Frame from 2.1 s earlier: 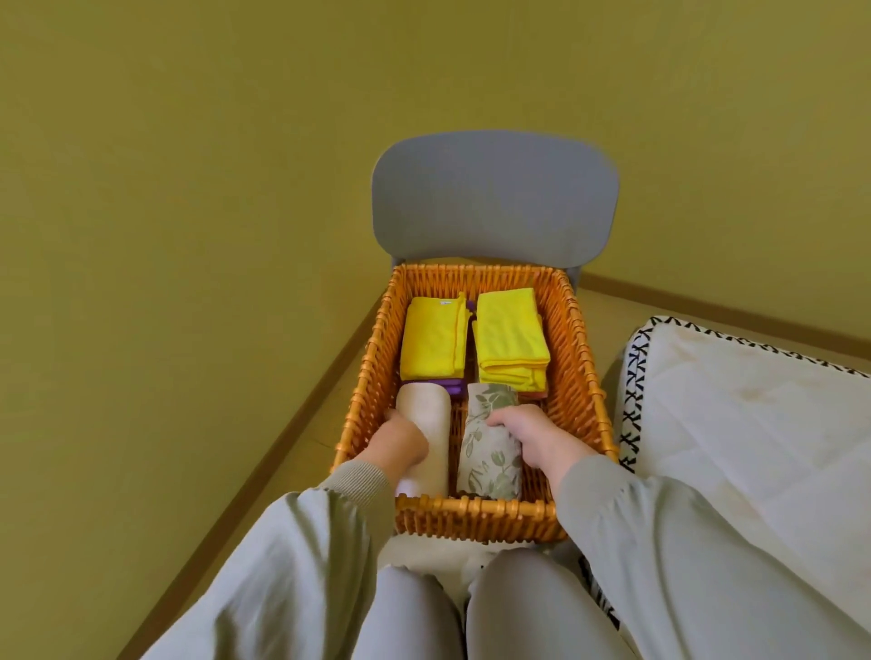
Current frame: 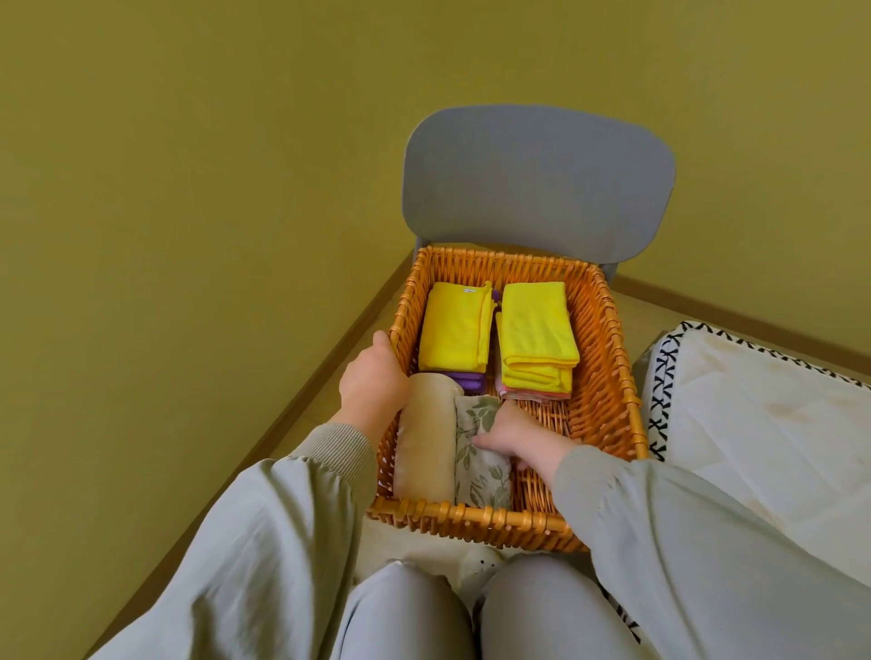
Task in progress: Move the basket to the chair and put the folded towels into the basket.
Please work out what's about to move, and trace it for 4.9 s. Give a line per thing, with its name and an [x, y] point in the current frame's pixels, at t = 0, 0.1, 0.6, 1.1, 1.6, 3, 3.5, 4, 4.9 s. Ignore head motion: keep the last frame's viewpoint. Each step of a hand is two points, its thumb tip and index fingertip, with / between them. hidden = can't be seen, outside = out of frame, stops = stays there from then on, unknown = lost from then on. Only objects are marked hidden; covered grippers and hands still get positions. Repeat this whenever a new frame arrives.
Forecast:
left hand: [390, 373]/[381, 354] [390, 372]/[381, 352] [387, 374]/[380, 352] [388, 371]/[381, 353] [389, 370]/[382, 352] [603, 394]/[598, 338] [804, 591]/[809, 523] [831, 639]/[814, 556] outside
right hand: [476, 439]/[503, 414] [471, 433]/[505, 381] [464, 422]/[467, 424] [469, 413]/[502, 398] [472, 502]/[473, 404] [659, 397]/[661, 357] outside outside outside

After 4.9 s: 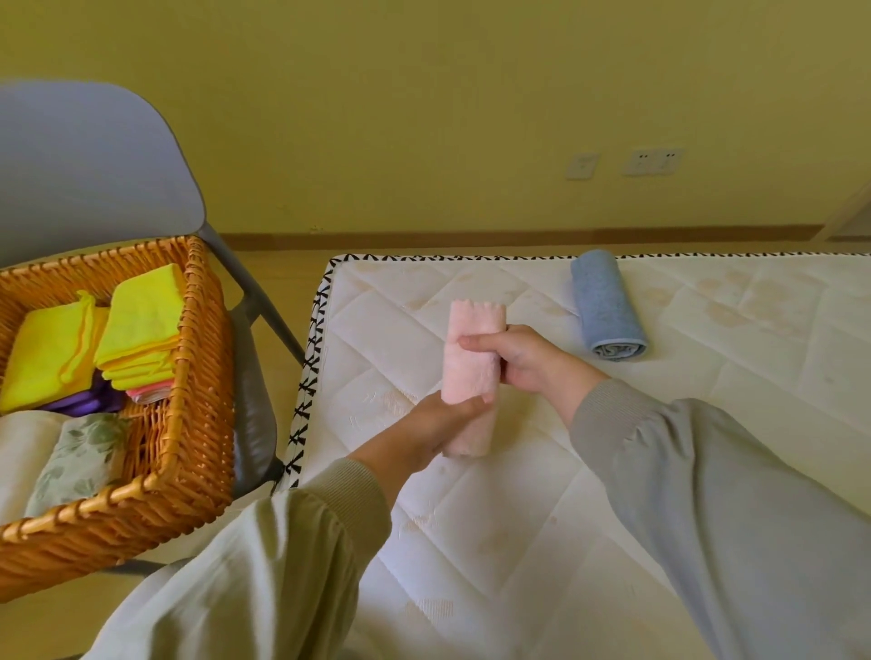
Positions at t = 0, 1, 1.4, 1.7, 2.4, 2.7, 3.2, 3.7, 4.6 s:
pink rolled towel: [471, 377] [489, 369] [452, 363] [369, 335] outside outside [50, 439] [68, 456] [54, 464]
blue rolled towel: [606, 305] [604, 308] [558, 313] [452, 298] [123, 303] [26, 332] [181, 358] [185, 424] [207, 426]
left hand: [500, 396]/[486, 392] [499, 372]/[481, 378] [461, 366]/[445, 372] [381, 340]/[360, 341] [41, 312]/[64, 318] outside [47, 449]/[59, 440] [52, 487]/[54, 479] [81, 494]/[87, 412]
right hand: [457, 347]/[461, 338] [582, 308]/[622, 309] [545, 313]/[562, 312] [446, 305]/[449, 302] [27, 256]/[51, 300] outside [101, 357]/[151, 341] [99, 443]/[188, 413] [149, 435]/[220, 403]

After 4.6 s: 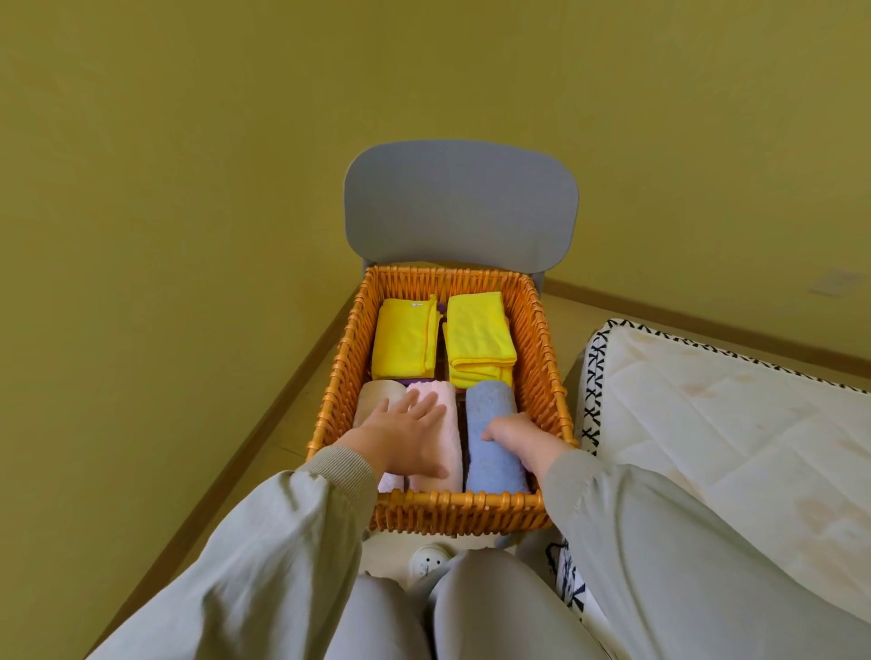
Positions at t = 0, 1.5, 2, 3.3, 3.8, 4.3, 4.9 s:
orange wicker basket: [444, 395] [447, 390] [291, 336] hidden hidden hidden hidden
cream rolled towel: [377, 415] [376, 445] [199, 469] hidden hidden hidden hidden
pink rolled towel: [435, 437] [432, 435] [237, 392] hidden hidden hidden hidden
blue rolled towel: [494, 437] [501, 446] [396, 406] hidden hidden hidden hidden
left hand: [448, 469]/[445, 399] [346, 367]/[342, 357] [98, 362]/[99, 351] unknown
right hand: [478, 434]/[518, 424] [548, 371]/[547, 374] [444, 282]/[455, 281] unknown

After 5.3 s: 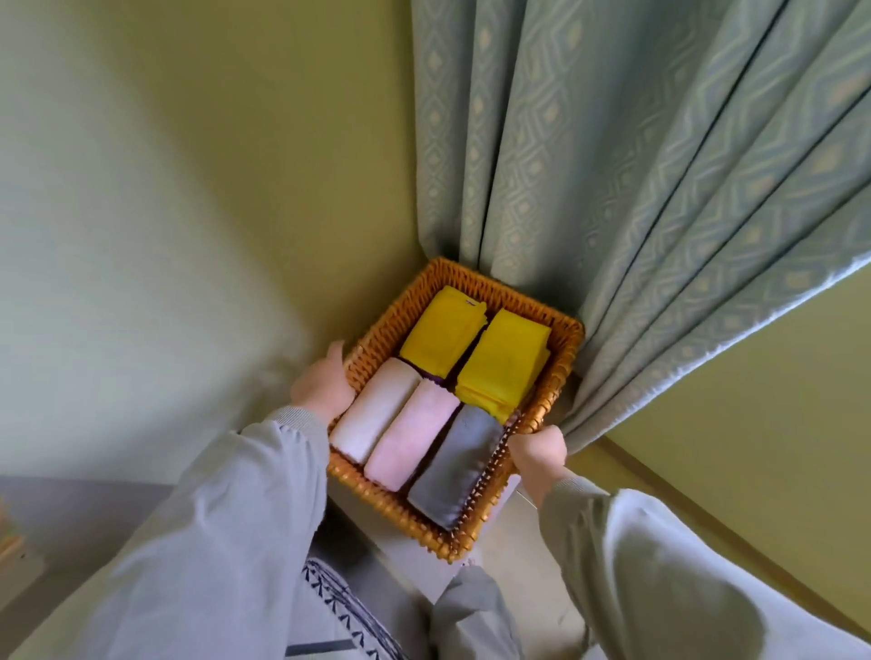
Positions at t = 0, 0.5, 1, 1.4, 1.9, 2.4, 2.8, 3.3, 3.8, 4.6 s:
orange wicker basket: [449, 401] [432, 408] [431, 410] [431, 410] hidden hidden hidden hidden hidden hidden
blue rolled towel: [456, 465] [439, 472] [435, 483] hidden hidden hidden hidden hidden hidden hidden
left hand: [346, 378]/[340, 337] [304, 392]/[316, 386] [443, 391]/[445, 360] [773, 461]/[795, 430] outside unknown
right hand: [514, 440]/[523, 436] [510, 454]/[507, 456] [549, 438]/[537, 447] outside unknown

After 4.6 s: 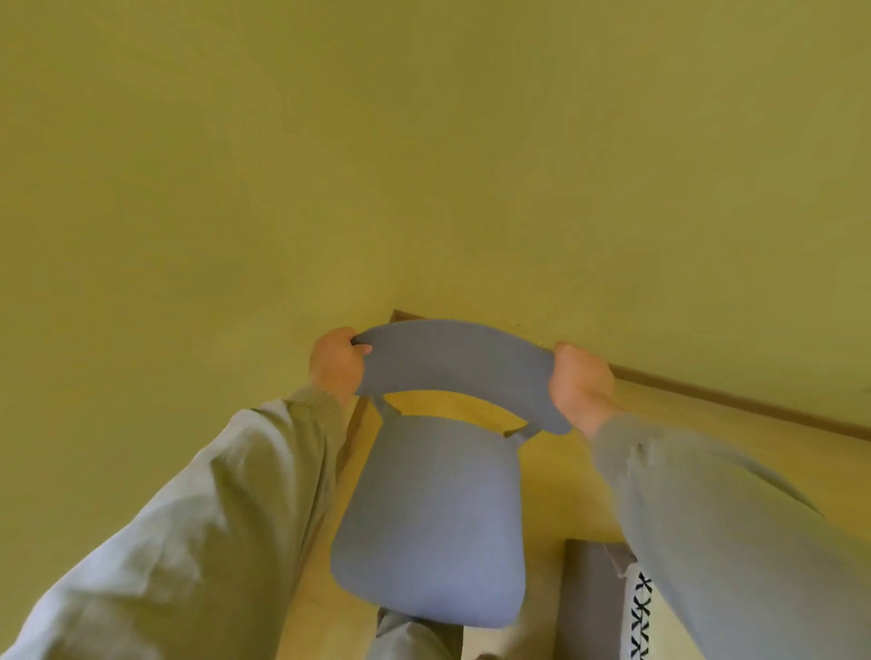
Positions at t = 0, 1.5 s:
gray plastic chair: [442, 435] [433, 317]
left hand: [362, 348]/[356, 354] [394, 229]/[386, 207]
right hand: [575, 368]/[563, 367] [484, 256]/[492, 237]

